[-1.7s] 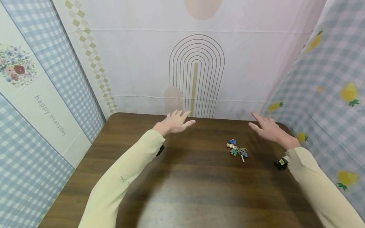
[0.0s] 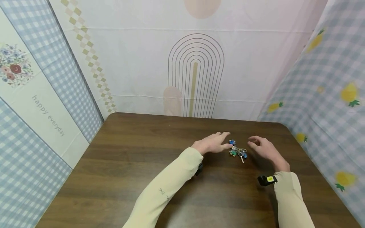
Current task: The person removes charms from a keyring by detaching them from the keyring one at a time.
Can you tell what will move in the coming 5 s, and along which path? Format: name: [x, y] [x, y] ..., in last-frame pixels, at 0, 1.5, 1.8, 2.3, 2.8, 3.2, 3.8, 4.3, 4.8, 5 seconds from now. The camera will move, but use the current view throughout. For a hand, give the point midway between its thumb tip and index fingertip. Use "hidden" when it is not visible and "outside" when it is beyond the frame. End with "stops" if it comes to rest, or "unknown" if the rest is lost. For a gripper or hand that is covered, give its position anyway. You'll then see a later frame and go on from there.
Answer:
keyring with colorful charms: [238, 153] [238, 154] [238, 154] [235, 152] [235, 145] [234, 143] [233, 143] [228, 139] [225, 137] [223, 137]
left hand: [233, 139] [236, 150] [238, 148] [235, 147] [235, 143] [233, 142] [228, 140] [224, 137] [221, 135] [220, 135]
right hand: [249, 141] [242, 150] [240, 147] [239, 143] [239, 138] [238, 136] [236, 134] [232, 129] [228, 128] [228, 129]

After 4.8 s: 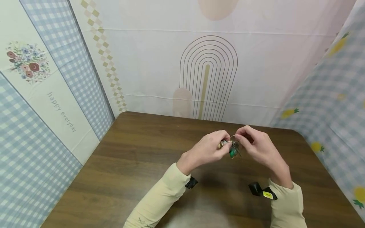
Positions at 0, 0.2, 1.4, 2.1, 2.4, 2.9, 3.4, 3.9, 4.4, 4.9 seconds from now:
left hand: [230, 144] [229, 144] [231, 140] [232, 138] [229, 139] [225, 140] [227, 137] stops

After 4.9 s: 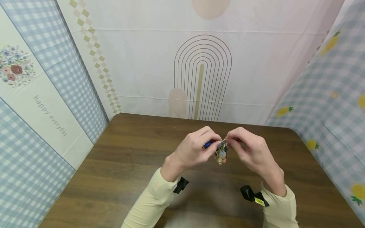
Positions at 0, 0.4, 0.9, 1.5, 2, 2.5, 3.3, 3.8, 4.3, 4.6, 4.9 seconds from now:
keyring with colorful charms: [222, 151] [221, 150] [218, 150] [220, 146] [218, 144] [219, 144] [218, 142] [217, 142] [214, 147] stops
small blue charm: [208, 144] [209, 140] [208, 141] [211, 140] [208, 137] [208, 136] [209, 136] [208, 135] [203, 139] stops
left hand: [221, 143] [221, 139] [219, 137] [221, 136] [219, 133] [220, 134] [220, 133] [219, 132] [215, 136] stops
right hand: [228, 140] [225, 139] [224, 138] [224, 139] [223, 140] [222, 139] [223, 139] [223, 139] [219, 144] stops

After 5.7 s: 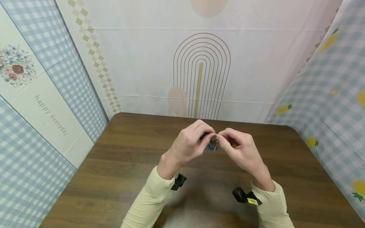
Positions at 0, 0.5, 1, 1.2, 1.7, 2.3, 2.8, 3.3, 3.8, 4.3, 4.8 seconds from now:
keyring with colorful charms: [213, 143] [214, 142] [215, 142] [214, 142] [214, 141] [215, 143] [219, 137] stops
small blue charm: [202, 136] [202, 136] [203, 137] [203, 137] [202, 138] [192, 132] [188, 129] [177, 130] [171, 136] [169, 142] [167, 143]
left hand: [215, 134] [214, 134] [214, 135] [214, 136] [213, 137] [202, 131] [191, 123] [180, 125] [175, 131] [173, 137] [171, 137]
right hand: [218, 141] [219, 140] [220, 138] [220, 137] [221, 135] [223, 134] [224, 128] stops

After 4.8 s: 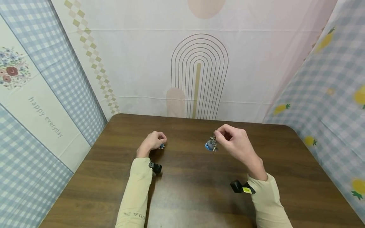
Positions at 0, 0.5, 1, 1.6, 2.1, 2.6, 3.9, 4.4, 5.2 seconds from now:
left hand: [167, 141] [168, 134] [172, 129] [178, 128] [189, 130] [206, 140] [208, 148] [210, 146] [212, 148]
right hand: [218, 135] [218, 135] [217, 135] [216, 135] [217, 134] [218, 135] [215, 140] [216, 139] [215, 145]

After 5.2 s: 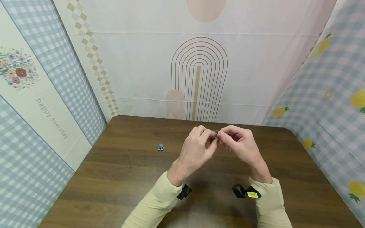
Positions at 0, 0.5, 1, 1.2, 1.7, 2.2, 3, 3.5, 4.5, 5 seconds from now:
keyring with colorful charms: [217, 137] [218, 136] [218, 136] [217, 139] [216, 140] [214, 140] [213, 142] [218, 139] [217, 145] [216, 146]
left hand: [217, 139] [215, 140] [215, 139] [213, 142] [214, 144] [212, 144] [211, 144] [214, 140] [214, 144] [213, 145]

